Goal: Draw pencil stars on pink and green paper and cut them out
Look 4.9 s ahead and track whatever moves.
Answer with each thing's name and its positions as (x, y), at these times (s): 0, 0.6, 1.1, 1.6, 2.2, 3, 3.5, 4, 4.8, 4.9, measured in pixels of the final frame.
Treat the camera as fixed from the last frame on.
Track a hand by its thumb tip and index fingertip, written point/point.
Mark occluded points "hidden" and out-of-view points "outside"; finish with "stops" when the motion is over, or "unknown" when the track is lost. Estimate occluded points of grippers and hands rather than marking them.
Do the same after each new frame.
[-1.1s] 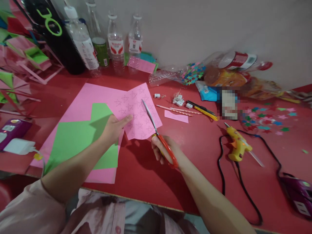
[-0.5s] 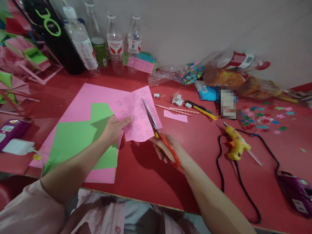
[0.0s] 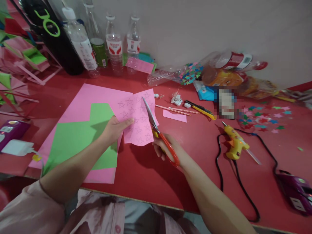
pink paper with pencil stars: (137, 117) (138, 118) (138, 121) (139, 122) (138, 122) (114, 92) stops
left hand: (134, 117)/(136, 116) (135, 118)/(137, 116) (138, 121)/(140, 120) (139, 121)/(140, 120) (138, 121)/(140, 119) (125, 108)/(123, 114) (127, 110)/(126, 116) (127, 110)/(126, 114) (127, 109)/(126, 116) (127, 109)/(126, 119)
right hand: (150, 138)/(154, 144) (151, 137)/(156, 145) (152, 135)/(155, 145) (151, 133)/(157, 146) (154, 130)/(157, 141) (150, 135)/(159, 142) (147, 141)/(159, 146) (147, 137)/(156, 146) stops

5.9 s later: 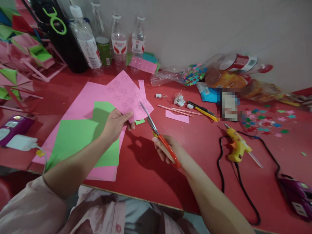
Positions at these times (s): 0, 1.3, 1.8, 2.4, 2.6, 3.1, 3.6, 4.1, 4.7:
pink paper with pencil stars: (126, 96) (129, 99) (132, 103) (132, 103) (132, 103) (133, 108) (134, 109) (137, 112) (137, 112)
left hand: (136, 111)/(133, 120) (136, 110)/(131, 120) (139, 112)/(135, 123) (139, 112)/(135, 124) (138, 112)/(134, 126) (131, 108)/(126, 117) (133, 109)/(136, 115) (135, 112)/(135, 120) (137, 112)/(138, 118)

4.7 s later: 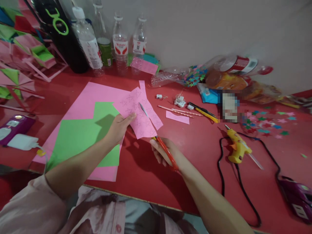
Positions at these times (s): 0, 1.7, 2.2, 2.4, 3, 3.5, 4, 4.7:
red and yellow handled scissors: (157, 136) (158, 135) (158, 135) (158, 134) (159, 134) (159, 134) (159, 133) (171, 126)
pink paper with pencil stars: (138, 112) hidden (140, 121) (140, 121) (141, 123) (142, 124) (141, 124) (143, 113)
right hand: (147, 139)/(154, 150) (149, 138)/(157, 147) (151, 137)/(156, 148) (150, 137)/(157, 148) (149, 137)/(158, 147) (150, 135)/(157, 148) (151, 134)/(157, 146) (160, 129)/(163, 138)

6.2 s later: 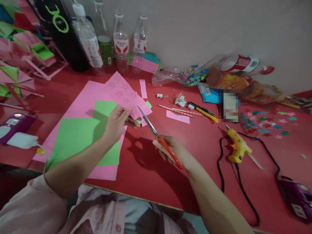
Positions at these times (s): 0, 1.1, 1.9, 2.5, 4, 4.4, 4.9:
pink paper with pencil stars: (126, 96) (129, 99) (131, 100) (131, 102) (132, 107) (135, 111) (136, 110)
left hand: (134, 107)/(130, 111) (138, 109)/(133, 114) (139, 112)/(135, 116) (133, 105)/(129, 114) (129, 105)/(127, 112) (132, 106)/(130, 117) (132, 106)/(130, 116)

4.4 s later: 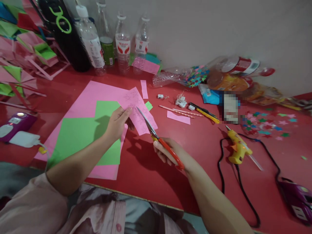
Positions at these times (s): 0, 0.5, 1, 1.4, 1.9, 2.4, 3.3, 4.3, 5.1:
pink paper with pencil stars: (136, 111) (137, 111) (140, 112) (140, 112) (141, 115) (142, 116) (143, 122) (141, 124) (143, 128)
left hand: (134, 106)/(131, 117) (134, 106)/(131, 116) (138, 108)/(134, 120) (138, 108)/(136, 121) (142, 112)/(136, 123) (137, 108)/(134, 121) (137, 108)/(135, 121) (138, 109)/(135, 120) (141, 112)/(136, 123)

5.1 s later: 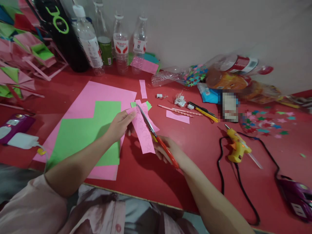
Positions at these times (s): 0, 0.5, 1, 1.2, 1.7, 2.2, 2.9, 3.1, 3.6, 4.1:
red and yellow handled scissors: (155, 135) (156, 135) (156, 135) (165, 128) (183, 113) (169, 117) (167, 118) (173, 115) (189, 119) (170, 121)
pink paper with pencil stars: (142, 128) (143, 128) (143, 128) (143, 127) (145, 129) (149, 133) (154, 142) stops
plain pink rectangular paper strip: (178, 116) (178, 116) (178, 116) (178, 116) (178, 116) (178, 116) (163, 129) (165, 128) (176, 125) (165, 138)
left hand: (139, 111)/(135, 122) (139, 112)/(136, 122) (137, 112)/(135, 123) (136, 113)/(135, 122) (140, 123)/(139, 118) (137, 120)/(139, 111) (153, 127)/(152, 123) (152, 124)/(151, 125) (148, 122)/(154, 122) (154, 135)/(154, 131)
right hand: (148, 143)/(156, 148) (149, 143)/(157, 149) (150, 142)/(155, 147) (156, 131)/(161, 140) (179, 124)/(178, 121) (170, 125)/(169, 121) (171, 128)/(168, 122) (172, 125)/(172, 122) (175, 120)/(180, 123) (162, 131)/(168, 129)

